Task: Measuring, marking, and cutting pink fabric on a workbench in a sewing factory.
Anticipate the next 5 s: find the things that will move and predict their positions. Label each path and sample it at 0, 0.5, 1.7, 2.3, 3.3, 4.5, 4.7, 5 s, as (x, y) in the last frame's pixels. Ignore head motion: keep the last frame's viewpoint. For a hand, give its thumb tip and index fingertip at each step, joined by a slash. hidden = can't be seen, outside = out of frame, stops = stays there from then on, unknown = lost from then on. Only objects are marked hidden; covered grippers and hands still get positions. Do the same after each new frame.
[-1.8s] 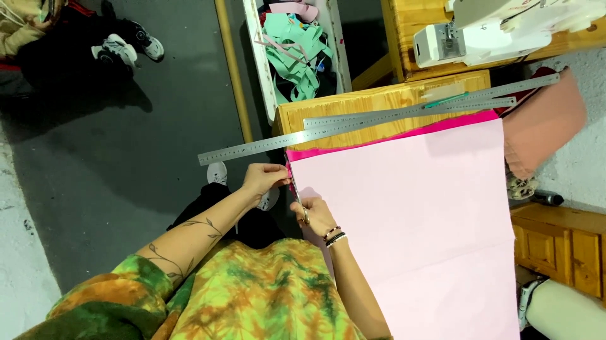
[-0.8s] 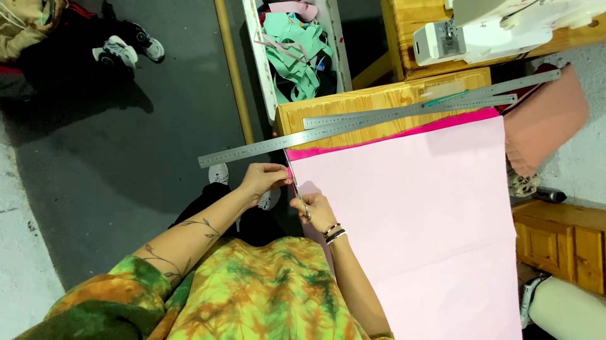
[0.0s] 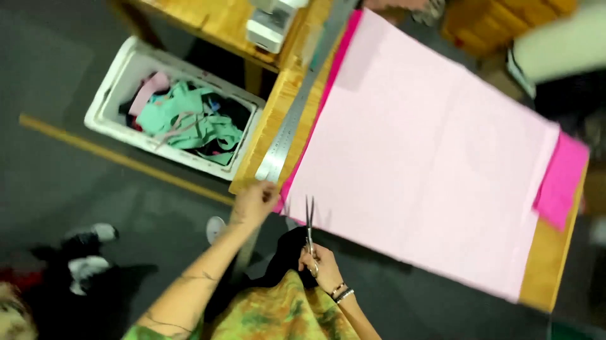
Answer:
metal scissors: (310, 238) (267, 254) (278, 229) (285, 213) (295, 189) (304, 162) (307, 155) (309, 145)
left hand: (277, 195)/(277, 188) (279, 210)/(274, 206) (276, 211)/(272, 204) (276, 212)/(272, 204) (275, 215)/(267, 208) (275, 216)/(270, 212) (274, 215)/(270, 212) (270, 217)/(269, 217)
right hand: (300, 251)/(303, 267) (253, 262)/(255, 276) (262, 229)/(263, 257) (271, 212)/(272, 238) (284, 187)/(279, 216) (293, 157)/(291, 183) (298, 149)/(294, 175) (302, 138)/(297, 168)

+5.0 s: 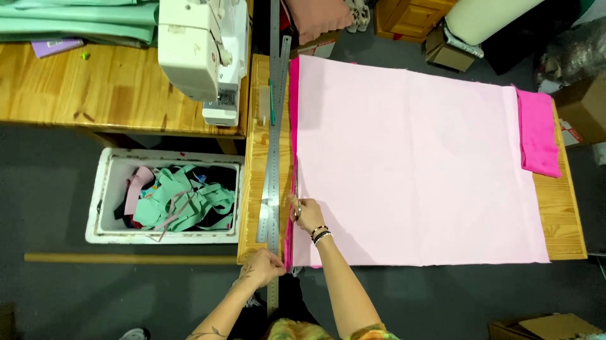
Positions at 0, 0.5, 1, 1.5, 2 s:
metal scissors: (296, 194) (298, 181) (299, 168) (299, 154) (300, 142)
right hand: (287, 191)/(294, 218) (288, 177)/(294, 202) (289, 165)/(296, 191) (289, 148)/(294, 175) (291, 133)/(296, 160)

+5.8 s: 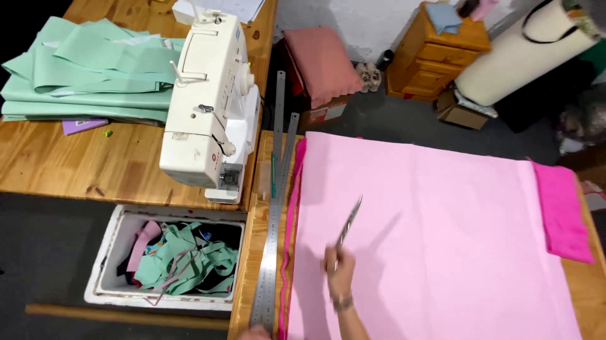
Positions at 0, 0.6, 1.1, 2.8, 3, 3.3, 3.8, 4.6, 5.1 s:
metal scissors: (345, 233) (328, 338) outside outside outside outside outside outside outside
long hot pink fabric strip: (290, 231) (109, 337) (148, 294) hidden hidden hidden hidden hidden hidden
folded hot pink fabric: (562, 211) (562, 211) (562, 211) (562, 211) (562, 211) (563, 201) outside outside (573, 131)
left hand: outside (73, 303)/(82, 283) (141, 291)/(117, 263) outside outside (592, 241)/(586, 233) outside outside outside/(604, 153)
right hand: (329, 244)/(325, 262) (316, 329)/outside outside outside unknown

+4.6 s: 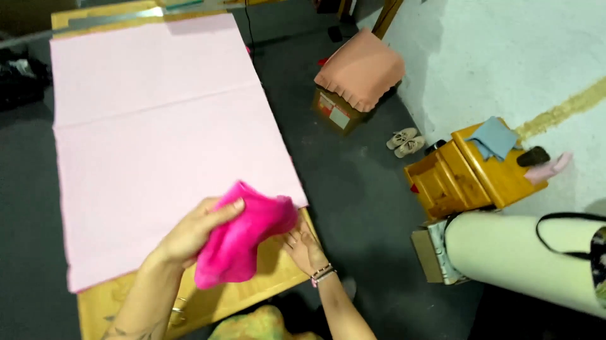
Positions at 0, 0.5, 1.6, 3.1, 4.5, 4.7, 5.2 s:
folded hot pink fabric: (241, 233) (325, 200) (243, 196) (247, 189) stops
left hand: (243, 205)/(251, 214) (281, 197)/(281, 201) (258, 228)/(245, 242) (290, 225)/(284, 225) (286, 226)/(281, 230) (274, 233)/(271, 237) (250, 228)/(240, 242)
right hand: (301, 225)/(297, 207) (366, 167)/(365, 167) (230, 172)/(225, 160) (292, 204)/(285, 216) (222, 142)/(217, 144) (225, 141)/(221, 140) (221, 162)/(217, 155)

